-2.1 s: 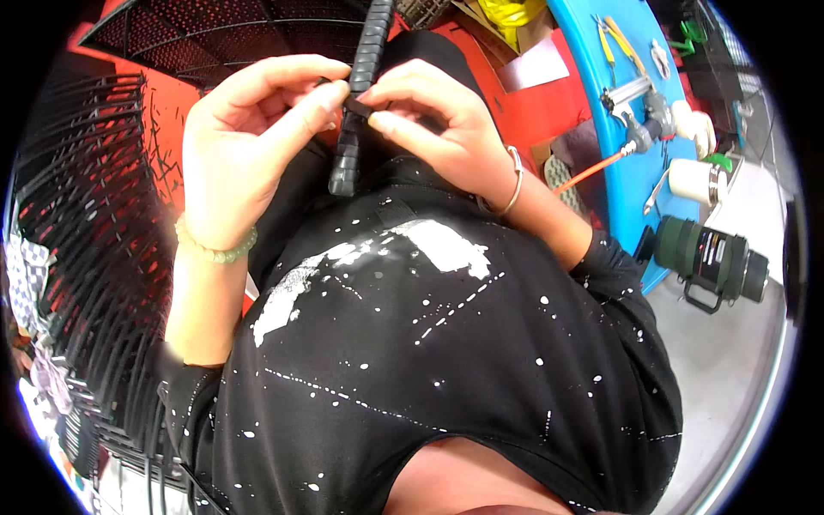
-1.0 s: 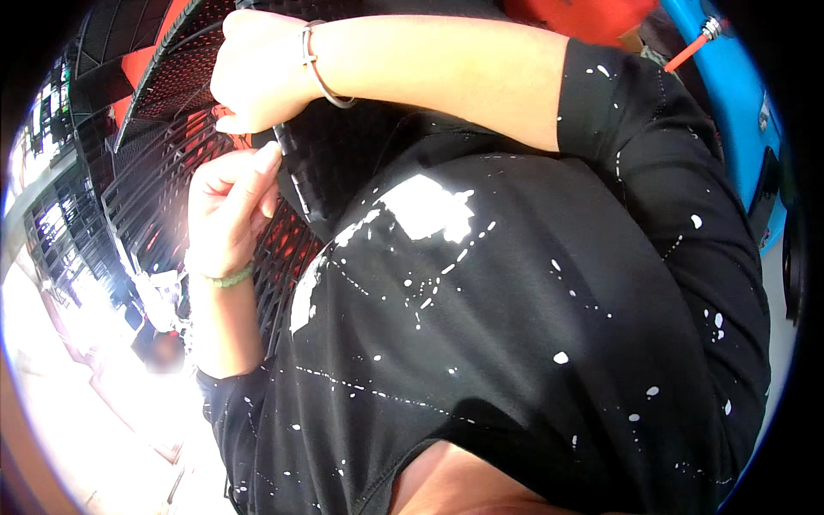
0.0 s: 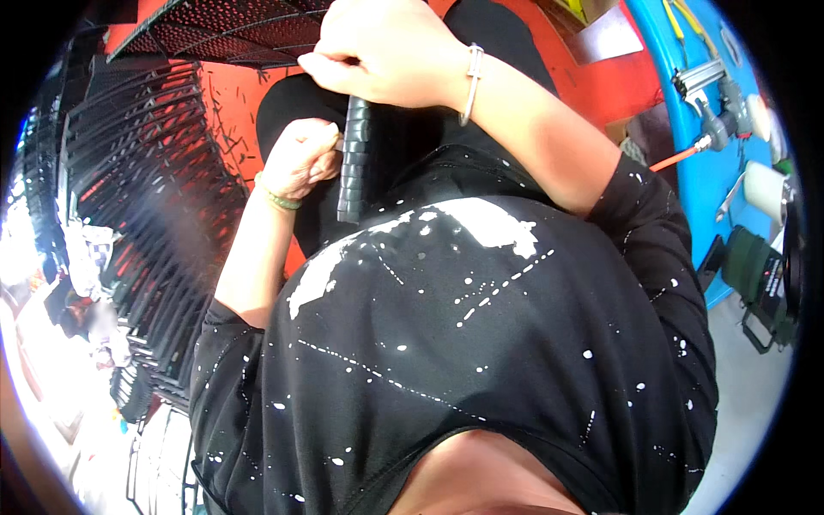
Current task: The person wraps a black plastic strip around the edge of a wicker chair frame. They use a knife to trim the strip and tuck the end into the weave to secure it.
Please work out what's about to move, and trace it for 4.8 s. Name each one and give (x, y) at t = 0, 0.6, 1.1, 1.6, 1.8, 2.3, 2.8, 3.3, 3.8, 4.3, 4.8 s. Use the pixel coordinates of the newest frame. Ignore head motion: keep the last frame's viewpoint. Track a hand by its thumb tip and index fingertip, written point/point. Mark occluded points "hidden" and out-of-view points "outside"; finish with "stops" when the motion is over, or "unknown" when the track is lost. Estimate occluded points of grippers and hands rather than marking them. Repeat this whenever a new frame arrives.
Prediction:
black wicker chair frame: (360, 116) (356, 48) (329, 29) (346, 22) (362, 35) (372, 34) (373, 35) (377, 40) (375, 37) (376, 45) (376, 52)
black plastic strip: (345, 145) (345, 117) (367, 101) (373, 101) (369, 94) (362, 108) (359, 118) (362, 115) (356, 116) (364, 122) (341, 122)
left hand: (332, 124)/(321, 157) (306, 101)/(330, 133) (342, 107)/(334, 88) (347, 114)/(339, 93) (332, 102)/(329, 82) (333, 111)/(346, 100) (335, 129)/(343, 115) (340, 120)/(345, 108) (339, 126)/(340, 110) (328, 124)/(340, 99) (320, 131)/(314, 111)
right hand: (315, 65)/(347, 65) (398, 131)/(368, 102) (392, 111)/(404, 116) (397, 118)/(402, 113) (405, 124)/(397, 105) (399, 131)/(389, 110) (395, 141)/(393, 127) (394, 141)/(393, 127) (385, 142)/(389, 126) (379, 148)/(387, 127) (379, 147)/(379, 127)

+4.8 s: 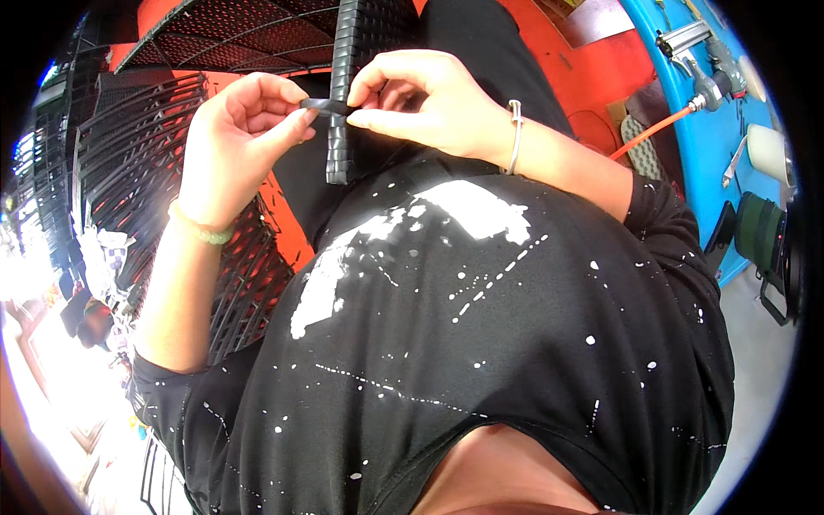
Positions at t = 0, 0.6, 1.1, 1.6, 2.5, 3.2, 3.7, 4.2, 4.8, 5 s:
black wicker chair frame: (350, 41) (351, 43) (351, 37) (350, 39) (353, 41) (355, 21) (350, 33) stops
black plastic strip: (324, 106) (340, 99) (335, 103) (346, 110) (337, 106) (330, 84) (328, 96) (329, 100) (332, 93) (330, 101)
left hand: (306, 115)/(301, 99) (316, 109)/(318, 92) (308, 118)/(310, 100) (331, 121)/(330, 102) (321, 116)/(311, 111) (319, 94)/(312, 87) (317, 102)/(305, 111) (318, 107)/(308, 110) (322, 100)/(317, 92) (319, 105)/(313, 103)
right hand: (360, 125)/(360, 108) (365, 121)/(370, 110) (363, 120)/(362, 103) (374, 126)/(363, 107) (362, 122)/(361, 106) (351, 106)/(364, 89) (357, 119)/(362, 101) (349, 118)/(348, 105) (355, 108)/(353, 99) (356, 116)/(357, 102)

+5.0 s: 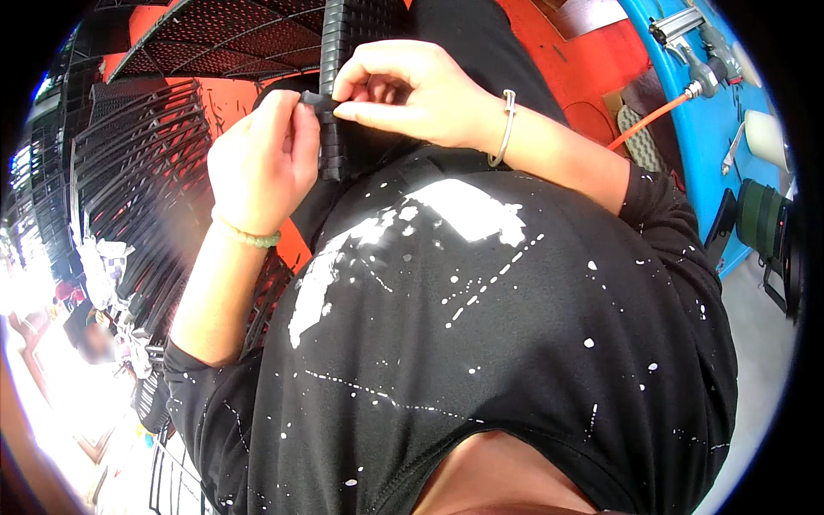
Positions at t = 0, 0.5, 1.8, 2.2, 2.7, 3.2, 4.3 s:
black wicker chair frame: (337, 32) (332, 35) (333, 37) (336, 32) (313, 39) (320, 41) (348, 40)
black plastic strip: (318, 102) (311, 78) (322, 105) (342, 89) (324, 112) (336, 111) (348, 124)
left hand: (307, 107)/(302, 105) (302, 83)/(308, 77) (319, 116)/(314, 106) (356, 141)/(329, 107) (313, 123)/(318, 92) (318, 133)/(315, 112) (321, 133)/(326, 110)
right hand: (345, 116)/(345, 101) (352, 94)/(335, 76) (337, 124)/(344, 108) (355, 100)/(348, 80) (348, 106)/(326, 96) (369, 115)/(345, 100) (387, 137)/(373, 125)

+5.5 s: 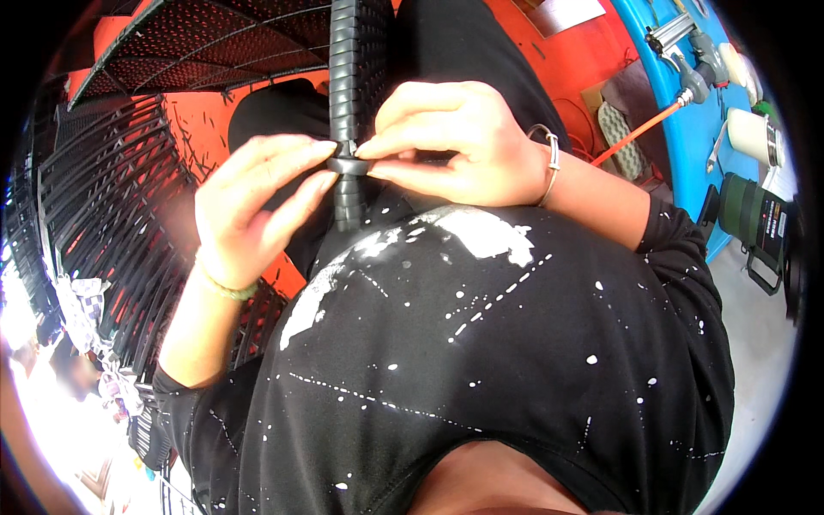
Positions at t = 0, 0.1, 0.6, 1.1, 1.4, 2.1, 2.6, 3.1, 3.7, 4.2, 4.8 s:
black plastic strip: (348, 165) (347, 165) (347, 155) (340, 164) (345, 162) (346, 150) (388, 114) (343, 137) (355, 125) (350, 133) (359, 149)
left hand: (320, 178)/(324, 142) (326, 179)/(319, 142) (332, 166)/(324, 138) (322, 169)/(321, 144) (329, 174)/(326, 143) (329, 165)/(323, 133) (340, 175)/(325, 130) (341, 181)/(332, 132) (345, 184)/(323, 132) (346, 186)/(322, 137) (351, 193)/(334, 152)
right hand: (382, 170)/(374, 153) (381, 170)/(375, 153) (382, 168)/(377, 150) (374, 173)/(370, 158) (366, 151)/(366, 152) (352, 143)/(355, 144) (424, 78)/(418, 77) (369, 137)/(367, 123) (386, 120)/(389, 107) (372, 130)/(375, 118) (380, 164)/(384, 155)

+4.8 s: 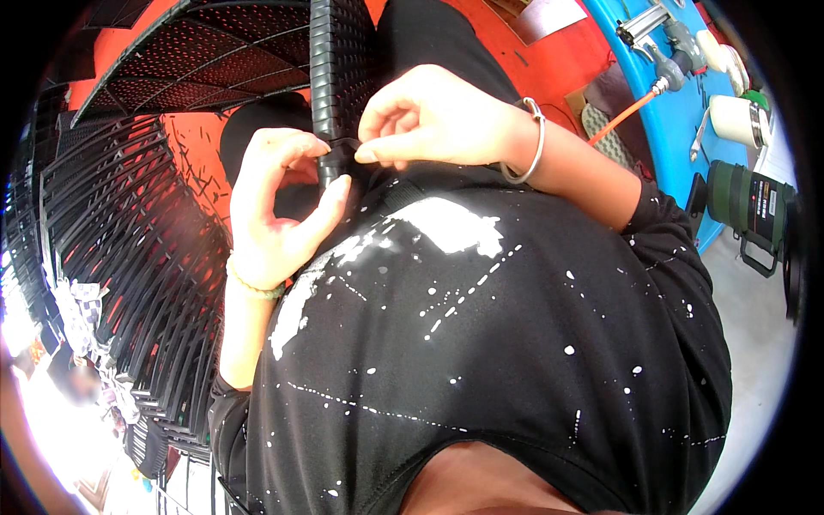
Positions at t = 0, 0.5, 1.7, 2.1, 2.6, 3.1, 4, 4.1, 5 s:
black wicker chair frame: (330, 64) (328, 64) (330, 58) (333, 50) (333, 47) (334, 47) (329, 51) stops
black plastic strip: (345, 143) (338, 134) (341, 135) (326, 127) (329, 124) (335, 140) (320, 135) (322, 140) (329, 144)
left hand: (338, 183)/(322, 143) (337, 182)/(320, 143) (334, 181)/(315, 143) (316, 156)/(309, 128) (322, 145)/(314, 137) (328, 147)/(319, 136) (299, 151)/(294, 123) (296, 154)/(292, 127) (317, 169)/(320, 148)
right hand: (364, 156)/(369, 150) (369, 130)/(359, 122) (364, 121)/(356, 132) (350, 113)/(343, 135) (346, 117)/(336, 118) (358, 153)/(345, 146) (351, 126)/(339, 136) (351, 126)/(339, 133) (347, 132)/(335, 135)

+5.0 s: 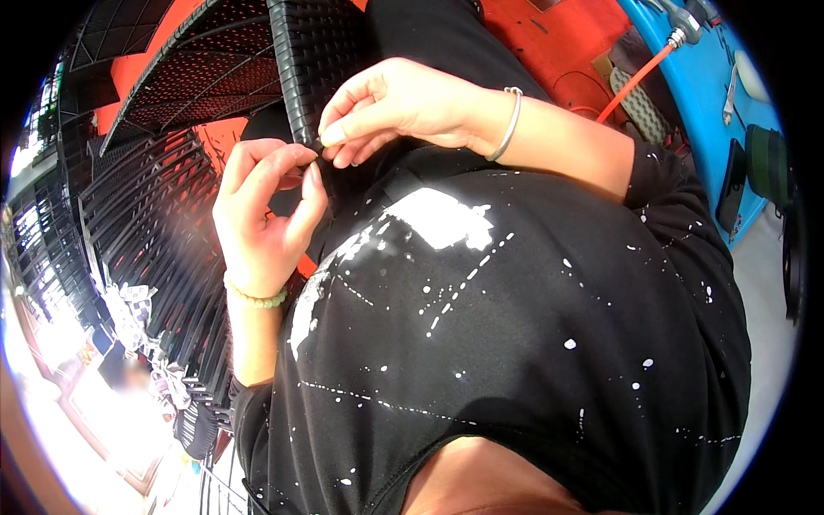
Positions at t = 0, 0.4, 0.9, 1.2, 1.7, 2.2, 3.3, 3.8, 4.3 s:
black wicker chair frame: (299, 67) (297, 69) (297, 66) (295, 69) (298, 77) (292, 78) (290, 86) (300, 74) (310, 70)
black plastic strip: (317, 147) (315, 145) (317, 148) (317, 146) (312, 150) (306, 155) (303, 173) (319, 151) (335, 156)
left hand: (310, 171)/(307, 152) (304, 174)/(307, 154) (301, 176)/(303, 161) (299, 176)/(304, 158) (297, 181)/(307, 163) (296, 190)/(301, 170) (276, 179)/(281, 162) (303, 156)/(321, 133) (323, 152)/(343, 126)
right hand: (329, 134)/(325, 136) (334, 144)/(329, 137) (335, 151)/(332, 143) (333, 149)/(331, 140) (325, 147)/(318, 143) (330, 157)/(318, 147) (357, 169)/(330, 159) (355, 158)/(332, 140) (365, 163)/(335, 145)

